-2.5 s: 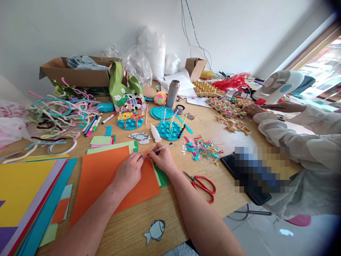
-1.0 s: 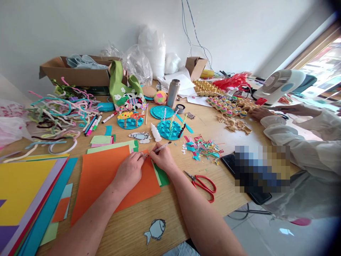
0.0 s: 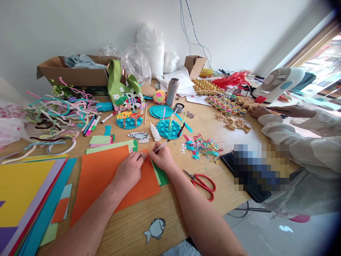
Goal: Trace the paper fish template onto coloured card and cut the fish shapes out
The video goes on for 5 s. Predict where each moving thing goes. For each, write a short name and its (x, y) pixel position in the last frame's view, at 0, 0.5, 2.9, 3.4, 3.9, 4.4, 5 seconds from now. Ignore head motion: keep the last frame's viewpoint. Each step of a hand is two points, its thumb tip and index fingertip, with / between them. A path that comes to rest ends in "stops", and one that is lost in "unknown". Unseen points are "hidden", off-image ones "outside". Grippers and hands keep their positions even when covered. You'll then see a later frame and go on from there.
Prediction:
white pen with black tip: (159, 148) (159, 148) (141, 144) (166, 158) (156, 166) (153, 165) (151, 137)
left hand: (136, 163)/(147, 156) (136, 163)/(146, 156) (143, 161)/(150, 154) (133, 164)/(145, 154) (134, 163)/(143, 150) (134, 168)/(144, 155) (139, 172)/(143, 160)
right hand: (151, 152)/(154, 154) (151, 153)/(154, 154) (114, 142)/(108, 142) (156, 149)/(155, 149) (153, 161)/(145, 157) (152, 160)/(145, 158) (142, 138)/(138, 143)

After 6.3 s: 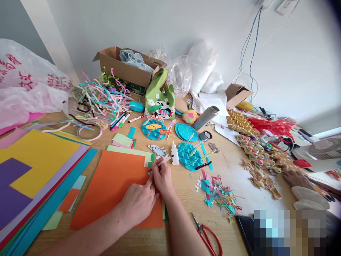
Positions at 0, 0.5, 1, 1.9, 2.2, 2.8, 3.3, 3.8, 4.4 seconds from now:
white pen with black tip: (163, 162) (162, 163) (161, 165) (161, 165) (161, 165) (161, 165) (161, 165) (162, 165) (178, 172)
left hand: (155, 191)/(153, 187) (154, 190)/(154, 188) (153, 191)/(153, 189) (150, 192)/(152, 192) (150, 193)/(152, 192) (149, 193)/(152, 192) (149, 193)/(152, 191) (146, 194)/(152, 190) (150, 192)/(150, 190)
right hand: (154, 164)/(155, 168) (153, 165)/(155, 169) (152, 166)/(153, 171) (153, 167)/(153, 171) (153, 167)/(154, 171) (152, 167)/(153, 171) (153, 168)/(153, 172) (154, 169)/(154, 172) (174, 162)/(168, 159)

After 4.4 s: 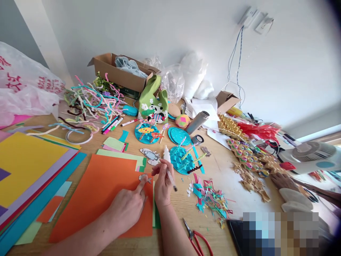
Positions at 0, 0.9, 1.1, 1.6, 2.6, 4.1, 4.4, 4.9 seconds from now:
orange card sheet: (108, 196) (108, 196) (108, 196) (108, 196) (108, 196) (110, 188) (108, 189) (103, 206)
white pen with black tip: (169, 176) (170, 181) (167, 181) (160, 160) (173, 205) (173, 219) stops
red-handled scissors: (197, 240) (197, 240) (197, 240) (197, 240) (197, 240) (197, 237) (205, 247) (164, 199)
small paper fish template: (144, 178) (146, 179) (147, 177) (148, 166) (137, 170) (151, 169) stops
left hand: (141, 197)/(141, 195) (146, 192)/(141, 193) (146, 192)/(141, 194) (139, 184)/(144, 177) (137, 176)/(141, 167) (124, 233)/(126, 241) (119, 229)/(126, 232) outside
right hand: (164, 165)/(160, 162) (166, 165)/(165, 163) (159, 170)/(160, 168) (156, 158)/(155, 154) (177, 205)/(168, 192) (205, 252)/(200, 249) outside/(200, 255) (150, 211)/(151, 207)

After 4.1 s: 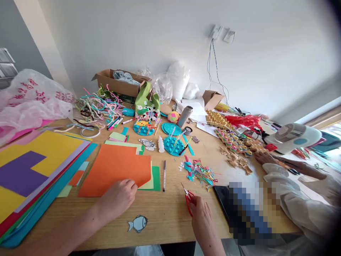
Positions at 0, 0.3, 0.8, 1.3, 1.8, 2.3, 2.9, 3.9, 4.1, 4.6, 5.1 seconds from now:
orange card sheet: (117, 169) (116, 167) (114, 174) (125, 173) (105, 151) (132, 59) (116, 129) (117, 142) stops
red-handled scissors: (188, 198) (190, 196) (157, 164) (164, 158) (157, 156) (179, 161) (162, 156) (153, 171) stops
left hand: (130, 191)/(132, 197) (127, 182)/(132, 185) (119, 198)/(127, 195) (111, 189)/(130, 192) (105, 159)/(102, 149) (131, 80)/(131, 83) (109, 132)/(109, 123) (111, 145)/(111, 137) stops
right hand: (192, 202)/(189, 202) (181, 195)/(185, 198) (146, 165)/(147, 167) (149, 158)/(150, 153) (145, 151)/(150, 154) (171, 155)/(171, 160) (157, 151)/(157, 159) (143, 171)/(151, 174) stops

